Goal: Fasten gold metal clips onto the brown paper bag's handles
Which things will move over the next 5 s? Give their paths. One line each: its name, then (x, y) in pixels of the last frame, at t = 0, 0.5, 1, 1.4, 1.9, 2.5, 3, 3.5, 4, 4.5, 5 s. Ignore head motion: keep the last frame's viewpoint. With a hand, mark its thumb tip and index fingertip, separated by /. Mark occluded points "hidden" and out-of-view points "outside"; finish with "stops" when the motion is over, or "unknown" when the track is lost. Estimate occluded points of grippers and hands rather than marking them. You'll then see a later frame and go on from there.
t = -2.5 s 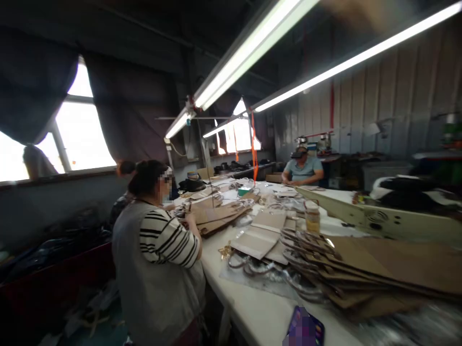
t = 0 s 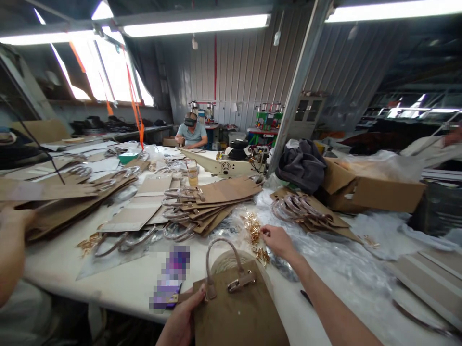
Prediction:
brown bag with loop handles: (237, 311) (232, 307) (227, 302) (228, 345) (239, 343) (236, 336) (235, 334) (238, 336) (239, 339) stops
small gold metal clip: (261, 232) hidden hidden hidden (239, 286) (237, 286) (237, 285) (237, 283) (237, 286) stops

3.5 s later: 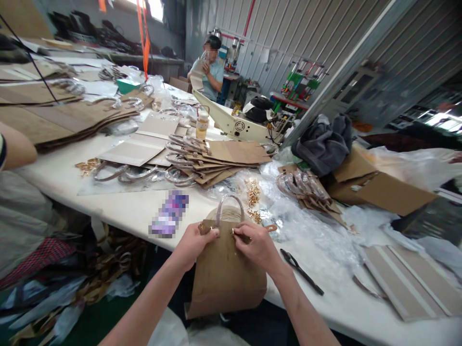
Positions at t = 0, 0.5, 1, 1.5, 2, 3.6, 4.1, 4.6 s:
brown bag with loop handles: (227, 266) (227, 268) (227, 270) (226, 269) (226, 270) (236, 253) (224, 230) (228, 231)
right hand: (238, 235)/(233, 238) (235, 236)/(234, 243) (235, 237)/(231, 242) (233, 237)/(230, 243) (232, 239)/(232, 246) (243, 242)/(250, 230) (245, 239)/(241, 225) (250, 236)/(247, 227)

